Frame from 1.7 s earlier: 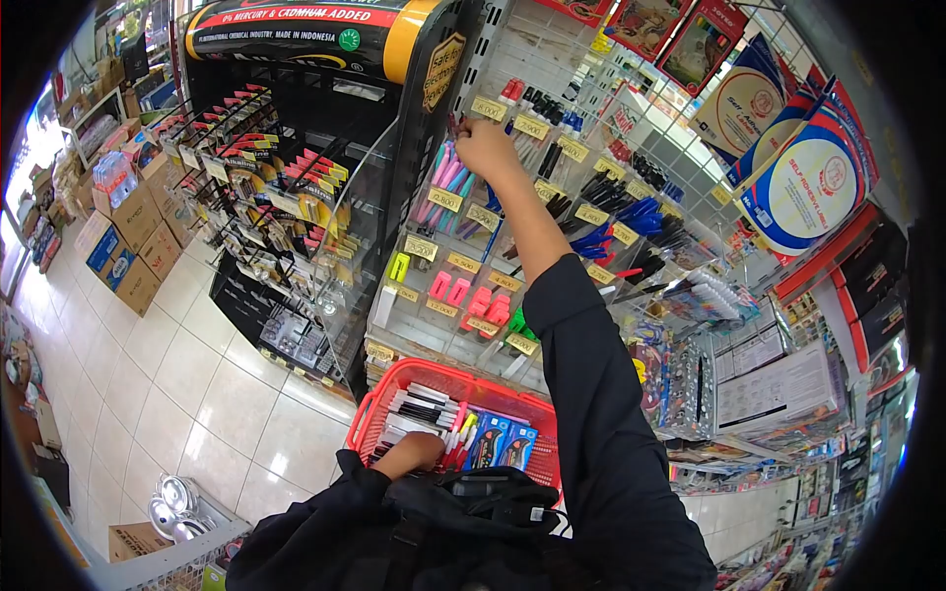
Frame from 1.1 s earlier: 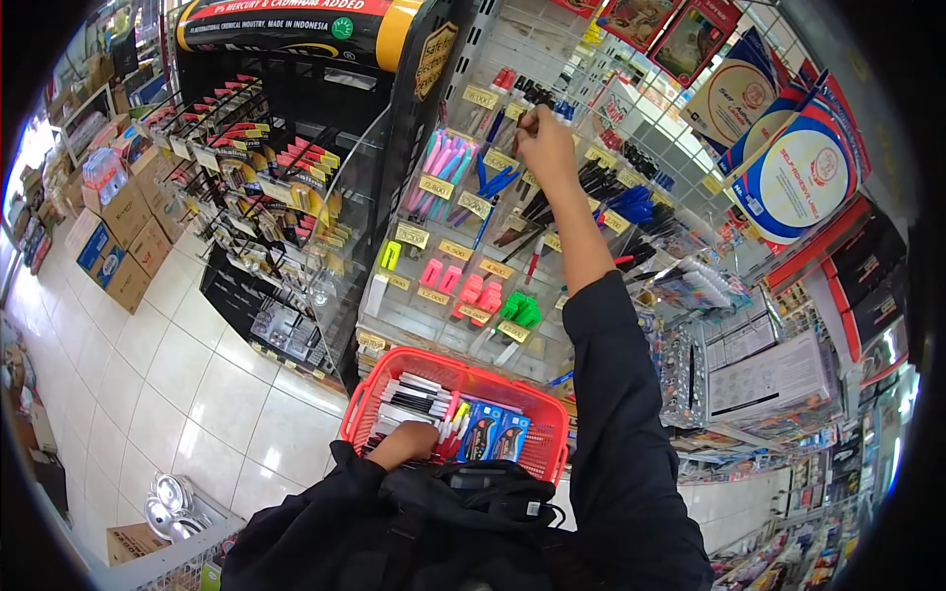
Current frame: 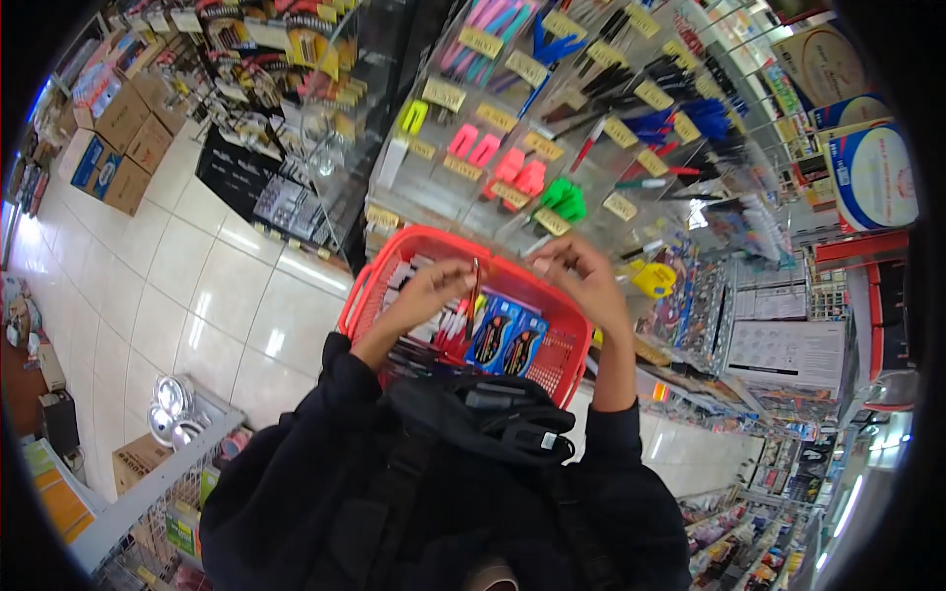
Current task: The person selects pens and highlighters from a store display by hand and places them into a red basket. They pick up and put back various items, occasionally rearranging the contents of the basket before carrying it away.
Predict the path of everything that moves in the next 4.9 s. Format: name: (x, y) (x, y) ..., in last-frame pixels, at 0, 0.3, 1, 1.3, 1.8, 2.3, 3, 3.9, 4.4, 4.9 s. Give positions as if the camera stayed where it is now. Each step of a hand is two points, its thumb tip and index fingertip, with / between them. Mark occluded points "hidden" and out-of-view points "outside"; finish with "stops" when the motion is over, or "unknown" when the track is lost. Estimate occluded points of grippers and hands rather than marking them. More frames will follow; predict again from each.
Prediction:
red pen: (475, 288) (492, 315) (501, 327) (569, 287) (661, 34) outside hidden hidden hidden hidden
left hand: (470, 283)/(477, 283) (483, 291)/(491, 282) (492, 317)/(501, 298) (450, 351)/(445, 337) (423, 353)/(427, 337) (424, 349)/(429, 336) (435, 339)/(434, 331) (486, 318)/(489, 310) (476, 324)/(481, 314) (475, 346)/(483, 330)
right hand: (540, 266)/(544, 256) (508, 342)/(488, 336) (502, 338)/(495, 331) (577, 281)/(604, 242) (681, 35)/(699, 22) outside (531, 246)/(529, 227) (499, 348)/(485, 342) (497, 346)/(482, 342) (481, 354)/(481, 341)

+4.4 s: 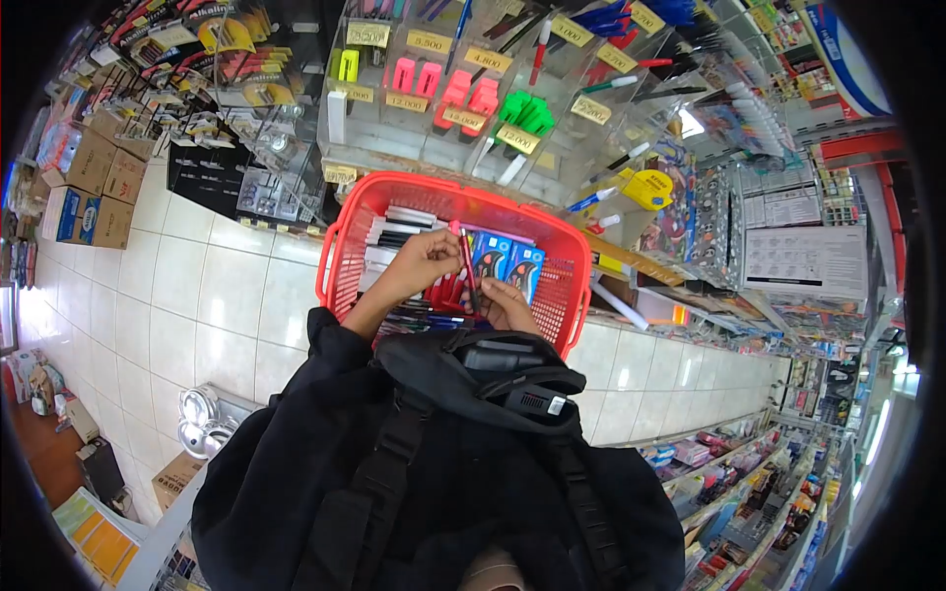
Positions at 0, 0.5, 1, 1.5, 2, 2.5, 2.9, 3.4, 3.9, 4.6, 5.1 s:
red pen: (470, 270) (471, 278) (565, 241) (622, 191) outside outside outside hidden hidden hidden hidden
black pen: hidden hidden hidden hidden hidden hidden hidden hidden (465, 254) (456, 246) (467, 275)
left hand: (458, 264)/(461, 252) (462, 288)/(467, 269) (432, 301)/(425, 283) (420, 315)/(408, 294) (407, 314)/(410, 297) (413, 308)/(407, 293) (405, 302)/(405, 289) (410, 301)/(410, 288) (449, 238)/(449, 219) (441, 228)/(441, 197) (456, 264)/(464, 235)
right hand: (486, 284)/(470, 282) (472, 296)/(470, 282) (584, 229)/(604, 194) (647, 194)/(671, 160) outside outside outside (467, 184)/(455, 147) (487, 292)/(467, 280) (481, 287)/(465, 287) (479, 286)/(475, 264)

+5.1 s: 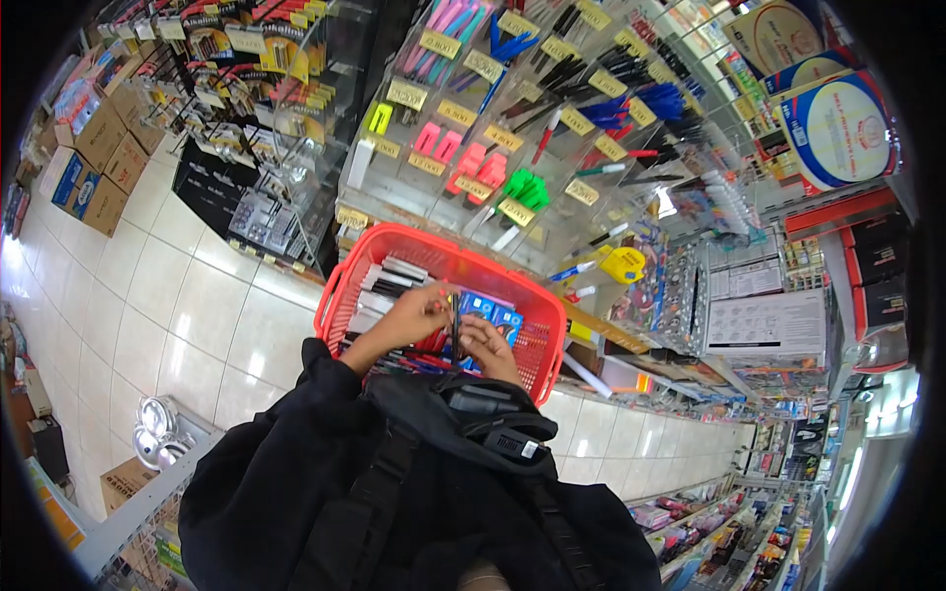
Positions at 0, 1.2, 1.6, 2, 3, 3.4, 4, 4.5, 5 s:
black pen: (455, 328) (410, 280) (406, 282) (408, 295) (424, 286) (559, 140) (571, 61) (571, 78) hidden
left hand: (447, 317)/(458, 292) (414, 335)/(410, 326) (415, 337)/(410, 324) (416, 340)/(411, 323) (417, 340)/(409, 327) (420, 343)/(409, 334) stops
right hand: (465, 340)/(463, 319) (430, 298)/(428, 281) (429, 298)/(428, 283) (428, 310)/(427, 294) (434, 288)/(436, 278) (603, 136)/(628, 114) (594, 38)/(604, 30) (595, 65)/(602, 62) (591, 86)/(603, 79)

